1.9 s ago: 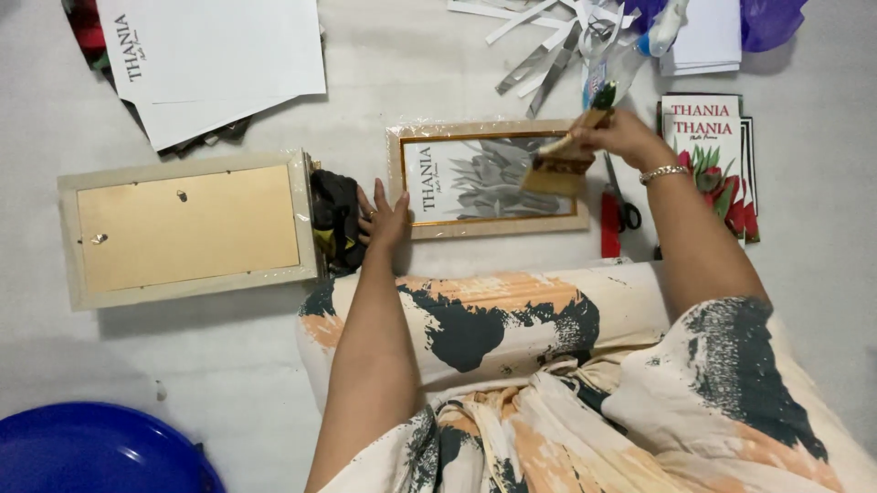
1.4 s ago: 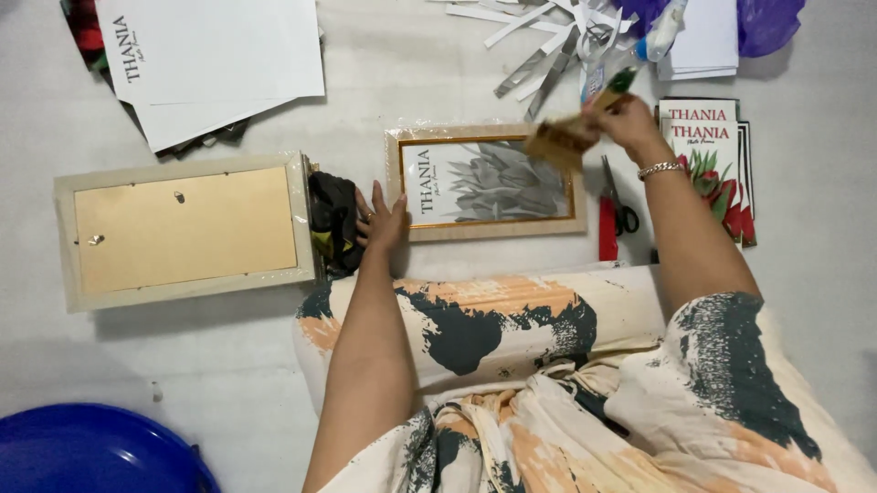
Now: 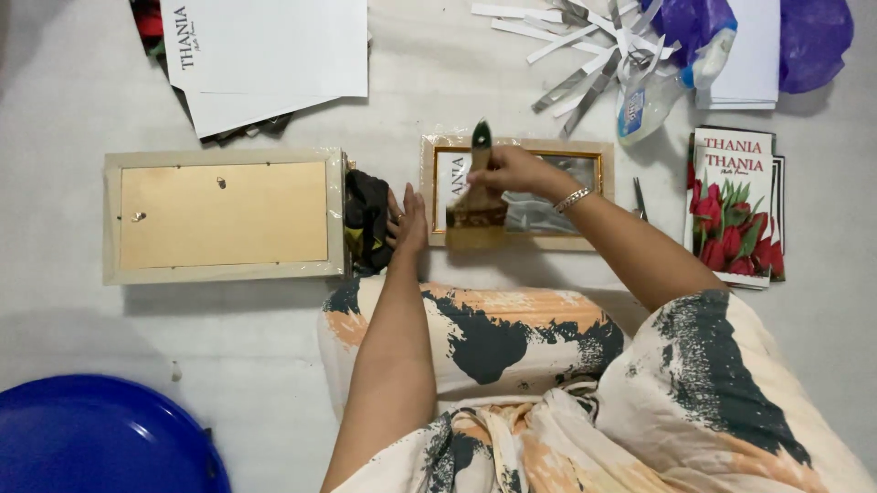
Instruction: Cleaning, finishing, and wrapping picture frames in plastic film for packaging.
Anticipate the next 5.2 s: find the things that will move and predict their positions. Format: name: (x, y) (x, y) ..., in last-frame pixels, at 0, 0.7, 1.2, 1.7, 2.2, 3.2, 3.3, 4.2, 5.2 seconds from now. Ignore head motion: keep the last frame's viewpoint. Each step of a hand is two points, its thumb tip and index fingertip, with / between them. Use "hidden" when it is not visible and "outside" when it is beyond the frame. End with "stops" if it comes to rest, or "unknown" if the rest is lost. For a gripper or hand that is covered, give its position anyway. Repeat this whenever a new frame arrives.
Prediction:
wide paintbrush with green-tipped handle: (480, 196) (458, 169) (595, 142) (602, 170) (450, 141) (487, 158) (479, 194) (525, 146) (594, 205)
right hand: (468, 182)/(478, 180) (452, 149)/(458, 149) (607, 122)/(611, 116) (591, 161)/(605, 160) (447, 127)/(457, 135) (496, 137)/(506, 138) (497, 161)/(500, 164) (528, 132)/(536, 129) (606, 185)/(597, 181)

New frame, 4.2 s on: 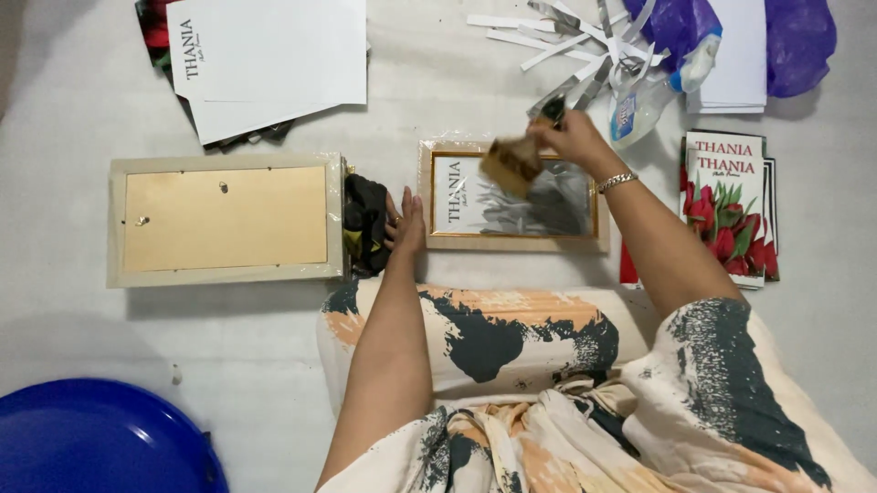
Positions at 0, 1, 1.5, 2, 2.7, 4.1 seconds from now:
wide paintbrush with green-tipped handle: (522, 151) (594, 205) (646, 151) (695, 154) (655, 178) (649, 189)
clear spray bottle with blue collar: (654, 96) (654, 96) (654, 96) (654, 96) (654, 96) (601, 222)
right hand: (524, 136)/(532, 133) (602, 186)/(594, 183) (663, 151)/(665, 135) (698, 175)/(695, 171) (648, 201)/(651, 192) (574, 214)/(586, 213)

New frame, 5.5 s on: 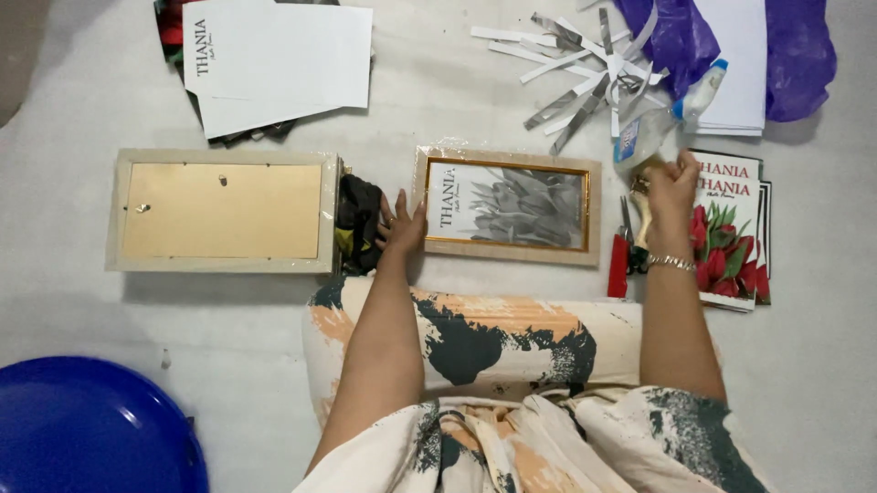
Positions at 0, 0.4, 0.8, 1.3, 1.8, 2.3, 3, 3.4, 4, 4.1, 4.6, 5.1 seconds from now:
black and yellow cloth: (359, 223) (361, 214) (381, 226) (506, 282) (551, 265) (544, 243) (455, 234) (531, 199) (467, 189) (459, 192) (548, 186) (471, 201)
left hand: (424, 201)/(402, 192) (388, 216)/(370, 204) (357, 183)/(333, 192) (492, 245)/(503, 215) (542, 290)/(532, 271) (411, 221)/(364, 213) (413, 224)/(369, 215) stops
right hand: (644, 171)/(683, 152) (588, 229)/(591, 217) (578, 228)/(577, 219) (508, 275)/(515, 231) (539, 245)/(553, 214) (525, 242)/(540, 218) (445, 241)/(441, 223) (529, 200)/(532, 180) (466, 184)/(460, 169) (458, 195)/(446, 179) (547, 184)/(544, 163) (467, 202)/(458, 186)

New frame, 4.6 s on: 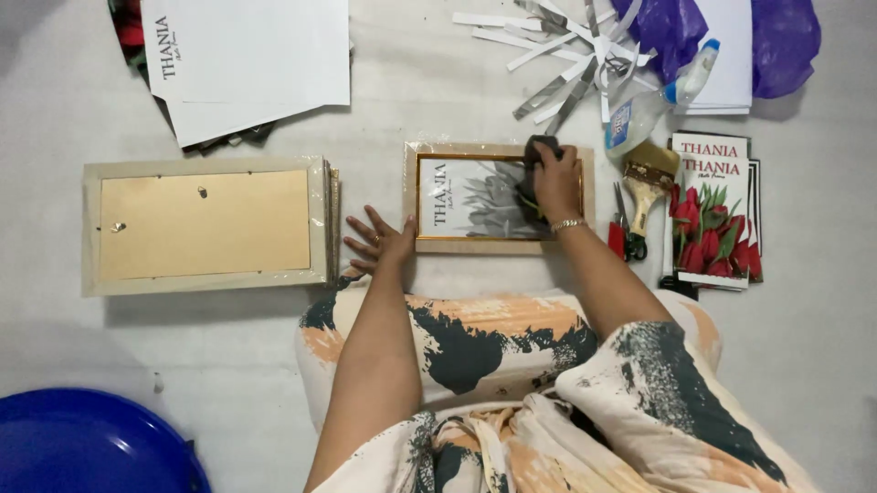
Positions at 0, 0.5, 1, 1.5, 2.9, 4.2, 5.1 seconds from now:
black and yellow cloth: (543, 171) (467, 191) (519, 195) (540, 198) (552, 196) (450, 169) (423, 183)
right hand: (540, 168)/(535, 148) (461, 191)/(451, 175) (510, 193)/(509, 172) (530, 195)/(536, 177) (537, 193)/(538, 183) (443, 171)/(433, 163) (419, 188)/(403, 169)

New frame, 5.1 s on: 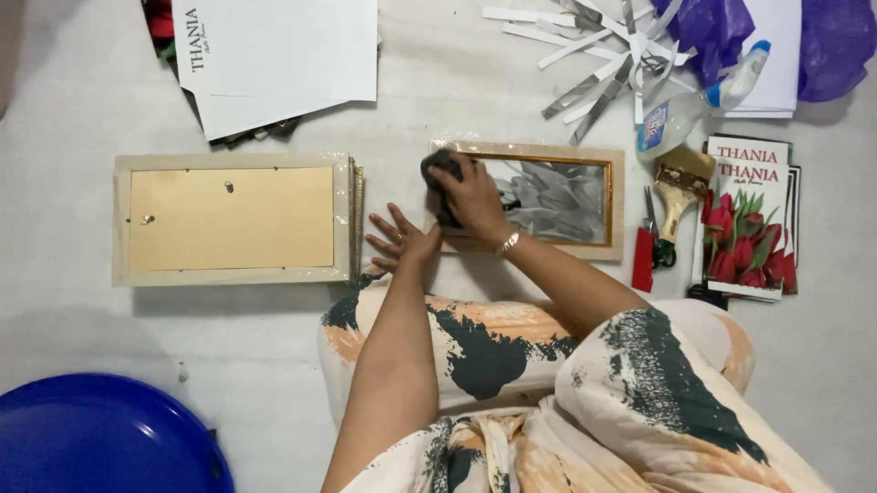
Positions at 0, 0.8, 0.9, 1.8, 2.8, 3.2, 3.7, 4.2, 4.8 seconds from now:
black and yellow cloth: (449, 183) (524, 197) (470, 221) (533, 211) (616, 220) (599, 225) stops
left hand: (438, 221)/(387, 206) (443, 219)/(386, 207) (441, 221)/(386, 208) (439, 219)/(382, 209) (438, 217)/(380, 208) (437, 215)/(381, 205) (424, 220)/(412, 207) (422, 222)/(415, 208) (419, 226)/(414, 212)
right hand: (445, 187)/(430, 169) (521, 205)/(511, 174) (469, 228)/(453, 213) (535, 225)/(521, 198) (618, 216)/(610, 211) (617, 204)/(622, 192) (607, 203)/(614, 191) (607, 207)/(612, 194) (602, 211)/(609, 198)

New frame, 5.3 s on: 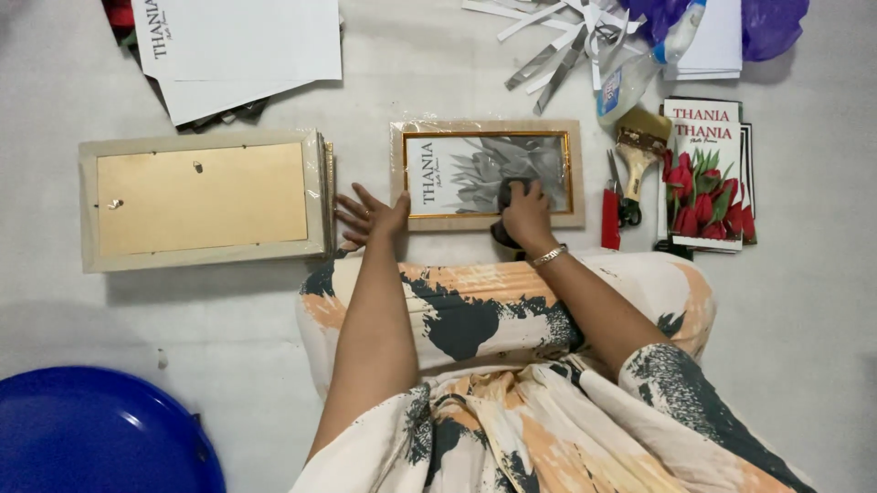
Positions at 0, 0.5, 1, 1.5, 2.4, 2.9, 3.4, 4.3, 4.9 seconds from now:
black and yellow cloth: (515, 211) (454, 199) (514, 183) (476, 174) (428, 169) (566, 171) (445, 188) (439, 170) (499, 168)
right hand: (511, 210)/(513, 185) (458, 204)/(438, 184) (513, 181)/(519, 158) (476, 181)/(461, 153) (429, 175)/(417, 150) (567, 173)/(562, 152) (447, 193)/(429, 170) (433, 168)/(423, 156) (499, 171)/(484, 151)

